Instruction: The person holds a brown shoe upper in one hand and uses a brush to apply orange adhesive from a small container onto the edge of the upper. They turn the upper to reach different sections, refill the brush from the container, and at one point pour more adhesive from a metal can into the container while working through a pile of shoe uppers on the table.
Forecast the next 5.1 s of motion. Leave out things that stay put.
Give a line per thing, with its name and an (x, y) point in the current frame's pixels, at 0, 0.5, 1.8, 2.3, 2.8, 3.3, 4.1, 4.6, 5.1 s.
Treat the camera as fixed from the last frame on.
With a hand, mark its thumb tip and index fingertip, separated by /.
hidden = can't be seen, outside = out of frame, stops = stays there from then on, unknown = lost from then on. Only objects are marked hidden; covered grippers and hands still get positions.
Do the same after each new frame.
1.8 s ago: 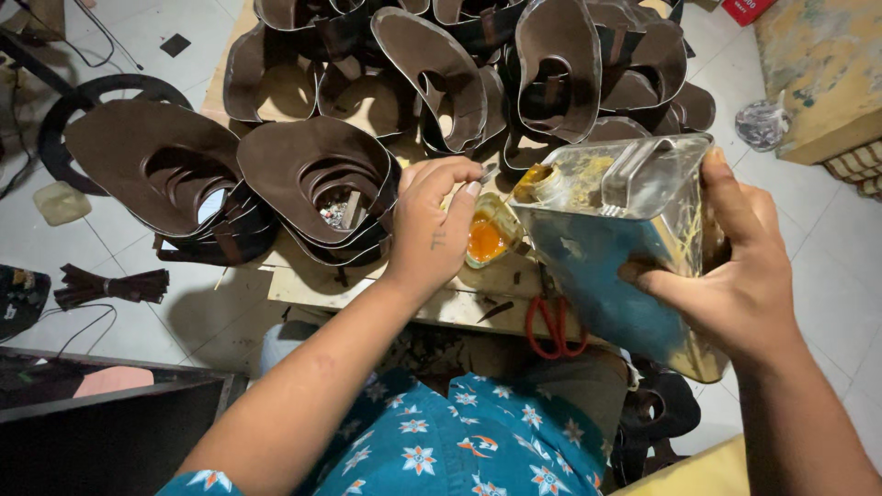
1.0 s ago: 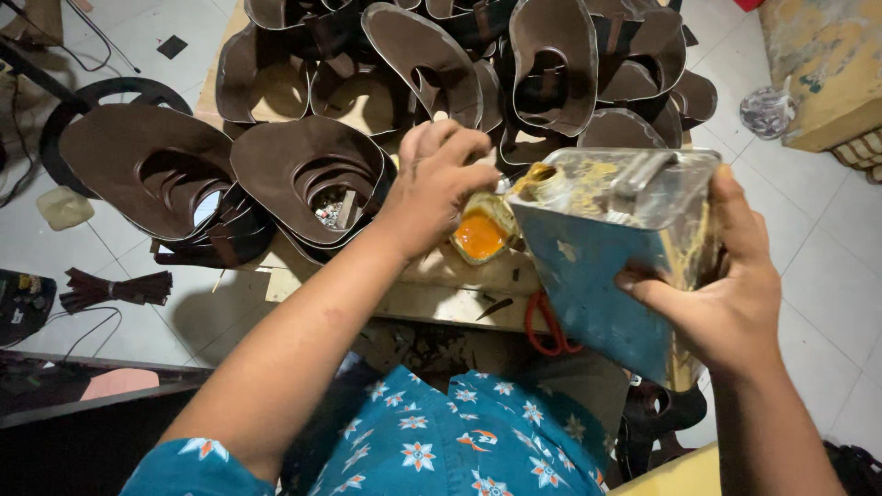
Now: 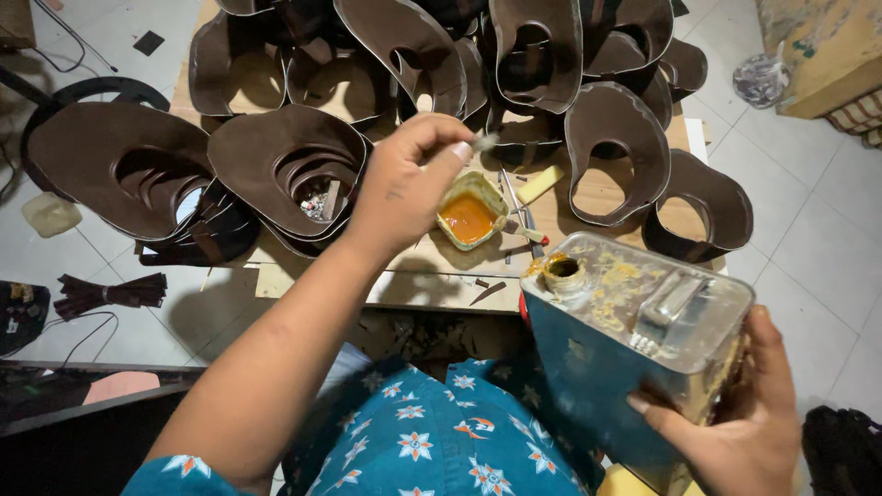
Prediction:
blue metal adhesive can: (630, 347) (609, 363) (695, 464) (657, 408) (625, 409) (619, 432) hidden hidden hidden
small metal can cap: (484, 142) (551, 284) (772, 428) (675, 384) (628, 396) (627, 431) hidden hidden hidden
small square container of orange adhesive: (470, 212) (470, 212) (470, 212) (470, 212) (470, 212) (470, 212) (469, 216) (464, 254) (486, 273)
red-tipped glue brush: (524, 231) (524, 231) (524, 231) (524, 231) (524, 231) (524, 231) (528, 239) (519, 263) (560, 278)
red-handled scissors: (531, 240) (531, 240) (531, 240) (531, 240) (531, 240) (531, 240) (560, 283) (548, 276) (547, 272)
left hand: (458, 155)/(466, 151) (521, 298)/(535, 284) (445, 297)/(445, 263) (408, 322)/(407, 294) (424, 299)/(407, 257) (447, 262)/(404, 199) (471, 252)/(417, 182) (473, 289)/(416, 224) (471, 314)/(440, 245)
right hand: (635, 398)/(753, 303) (602, 419)/(723, 335) outside (656, 398)/(657, 417) (582, 388)/(587, 404) (587, 391)/(589, 403) (534, 312)/(549, 281) (547, 285)/(551, 278) (565, 257)/(553, 271)

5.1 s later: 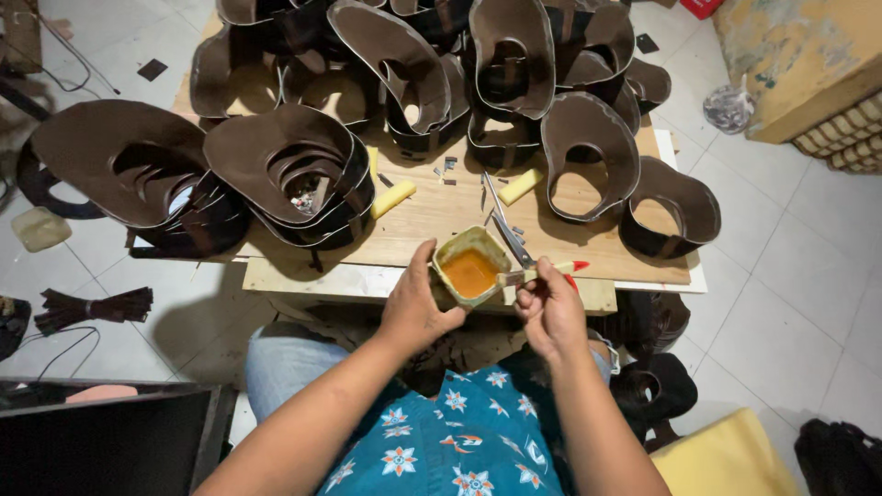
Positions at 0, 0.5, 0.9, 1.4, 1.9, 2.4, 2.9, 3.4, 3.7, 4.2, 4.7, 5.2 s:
red-tipped glue brush: (542, 273) (525, 288) (551, 332) (584, 325) (529, 279) (528, 268) (525, 243) (519, 256) (544, 276) (522, 288) (508, 298) (503, 303)
brown shoe upper: (280, 161) (280, 161) (280, 161) (280, 155) (404, 119) (439, 218) (387, 284) (401, 284) (388, 281) (418, 287) (385, 290) (397, 298)
left hand: (457, 312)/(426, 244) (489, 315)/(439, 241) (481, 303)/(447, 231) (359, 193)/(330, 166) (424, 252)/(437, 227) (349, 252)/(339, 221) (380, 292)/(394, 276) (391, 287)/(400, 298) (395, 283)/(402, 298) (385, 282)/(403, 282) (412, 266)/(429, 268) (418, 279)/(423, 280)
right hand: (546, 254)/(535, 268) (555, 283)/(526, 278) (567, 297)/(552, 320) (587, 314)/(569, 298) (515, 269)/(509, 239) (491, 277)/(493, 262) (518, 247)/(518, 235) (500, 264)/(508, 248) (535, 278)/(536, 267) (509, 290)/(513, 276) (487, 304)/(494, 293) (480, 309)/(487, 291)

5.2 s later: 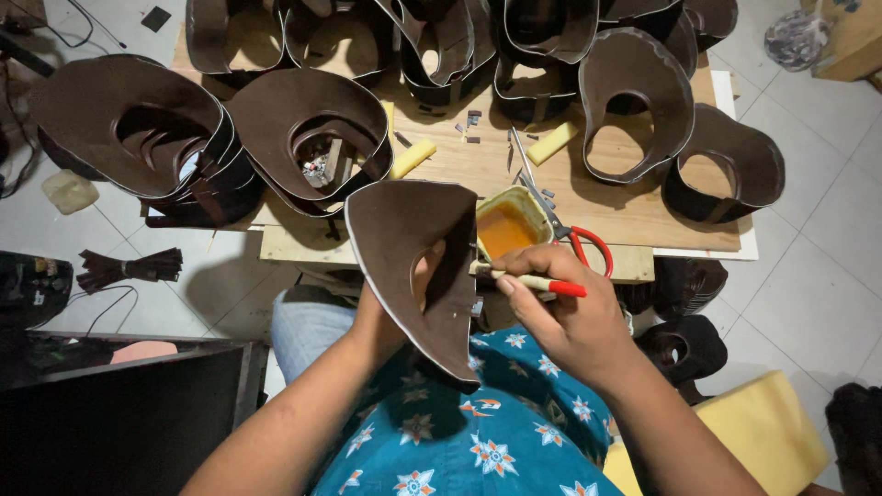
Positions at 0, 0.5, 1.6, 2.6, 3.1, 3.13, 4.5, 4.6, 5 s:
red-tipped glue brush: (532, 281) (521, 291) (512, 296) (526, 236) (577, 250) (580, 250) (522, 261) (520, 259) (518, 277)
brown shoe upper: (418, 273) (419, 298) (419, 293) (390, 308) (398, 289) (406, 290) (449, 290) (458, 296) (425, 323)
left hand: (439, 250)/(444, 250) (445, 260)/(453, 239) (448, 258)/(451, 231) (426, 253)/(419, 239) (446, 259)/(443, 243) (446, 258)/(444, 242) (451, 261)/(456, 247) (458, 264)/(461, 248) (431, 242)/(435, 213)
right hand: (507, 286)/(515, 267) (499, 295)/(508, 279) (490, 306)/(496, 291) (509, 242)/(519, 231) (555, 249)/(564, 243) (554, 249)/(561, 244) (495, 273)/(503, 260) (495, 267)/(500, 255) (494, 287)/(499, 278)

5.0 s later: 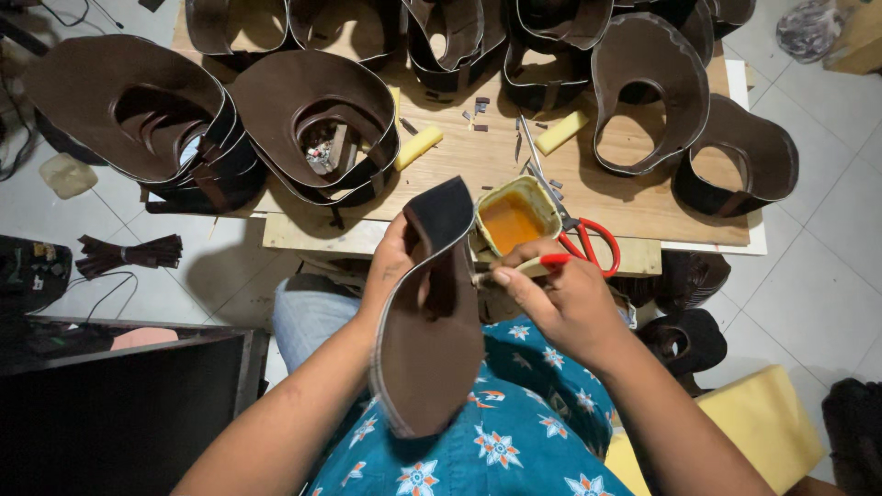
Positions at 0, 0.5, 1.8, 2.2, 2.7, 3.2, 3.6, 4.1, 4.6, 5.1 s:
red-tipped glue brush: (526, 269) (529, 266) (531, 276) (517, 276) (519, 276) (524, 288) (525, 282) (536, 280) (539, 267) (560, 236)
brown shoe upper: (430, 314) (419, 301) (390, 314) (432, 283) (413, 268) (418, 299) (426, 327) (415, 333) (419, 321) (412, 308)
left hand: (438, 232)/(442, 203) (448, 231)/(458, 222) (435, 286)/(442, 244) (458, 256)/(467, 250) (456, 265)/(465, 256) (458, 263)/(466, 254) (429, 244)/(436, 223) (438, 242)/(442, 232) (432, 235)/(431, 223) (429, 243)/(436, 240)
right hand: (502, 279)/(507, 269) (506, 273)/(512, 253) (509, 286)/(514, 265) (498, 280)/(499, 257) (503, 285)/(498, 257) (507, 296)/(507, 278) (503, 286)/(503, 272) (508, 287)/(510, 274) (504, 266)/(511, 257) (538, 240)/(538, 231)

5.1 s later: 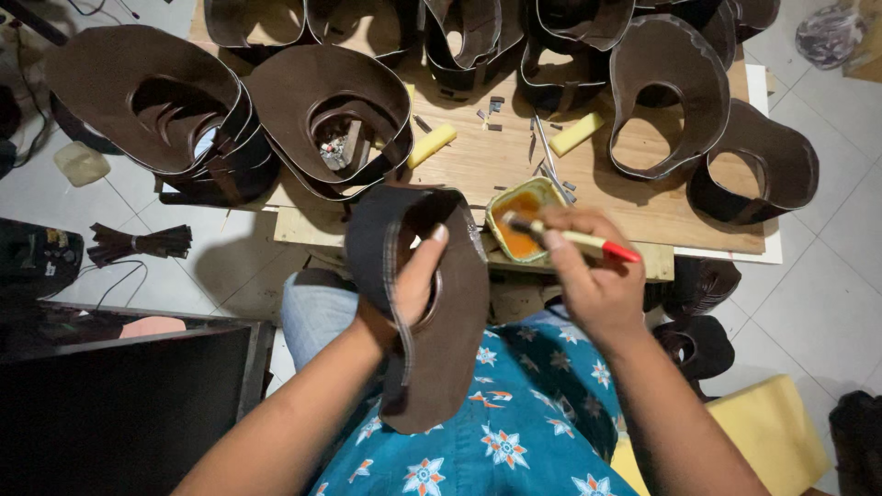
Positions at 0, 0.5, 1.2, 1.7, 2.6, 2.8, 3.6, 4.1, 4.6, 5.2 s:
red-tipped glue brush: (573, 238) (560, 224) (586, 259) (586, 251) (587, 283) (580, 278) (571, 287) (585, 278) (591, 242) (575, 238)
brown shoe upper: (420, 306) (410, 300) (449, 291) (457, 294) (432, 280) (444, 289) (425, 273) (417, 270) (449, 310) (394, 315)
left hand: (439, 241)/(446, 239) (441, 278)/(438, 245) (473, 273)/(479, 231) (483, 282)/(480, 278) (466, 269)/(473, 243) (475, 285)/(491, 257) (461, 264)/(468, 242) (454, 263)/(465, 241) (422, 243)/(425, 201) (410, 235)/(420, 219)
right hand: (550, 242)/(551, 233) (540, 224)/(550, 211) (564, 263)/(564, 251) (559, 253)/(564, 237) (557, 283)/(553, 273) (550, 279)/(546, 267) (542, 289)/(540, 282) (552, 279)/(549, 269) (567, 244)/(567, 227) (555, 243)/(564, 229)

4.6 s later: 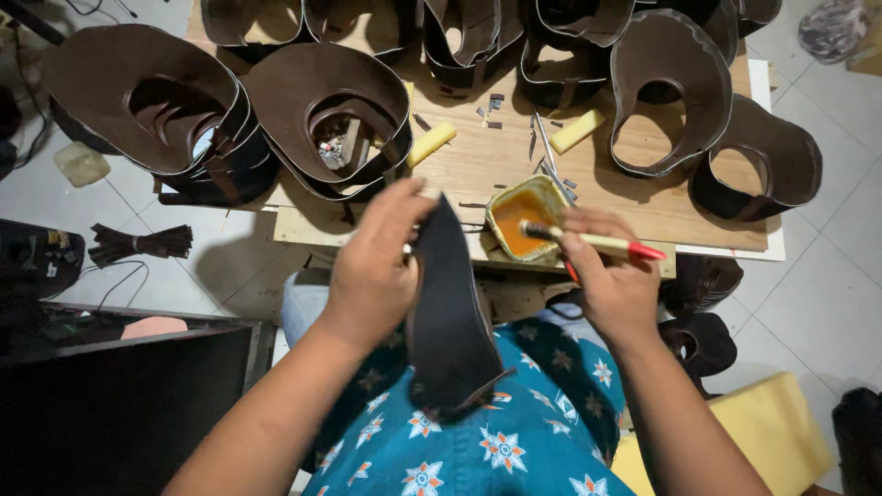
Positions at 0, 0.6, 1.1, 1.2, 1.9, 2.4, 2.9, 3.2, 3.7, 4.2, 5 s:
red-tipped glue brush: (593, 241) (576, 237) (582, 253) (576, 251) (575, 255) (577, 258) (575, 254) (586, 263) (561, 255) (541, 217) (602, 235)
brown shoe upper: (449, 310) (395, 315) (417, 337) (415, 341) (416, 344) (410, 353) (408, 352) (394, 347) (406, 357) (408, 317) (420, 322)
left hand: (422, 243)/(424, 201) (409, 234)/(420, 219) (458, 260)/(475, 259) (462, 259)/(480, 252) (465, 260)/(487, 238) (457, 284)/(473, 285) (445, 280)/(464, 301) (437, 276)/(456, 295) (462, 276)/(469, 262) (414, 257)/(419, 208) (453, 279)/(482, 275)
right hand: (568, 242)/(568, 226) (555, 242)/(565, 228) (559, 257)/(557, 241) (551, 255)/(551, 241) (545, 257)/(545, 244) (549, 260)/(550, 247) (549, 260)/(551, 245) (557, 268)/(558, 256) (532, 259)/(529, 240) (525, 220)/(549, 202) (571, 233)/(569, 223)

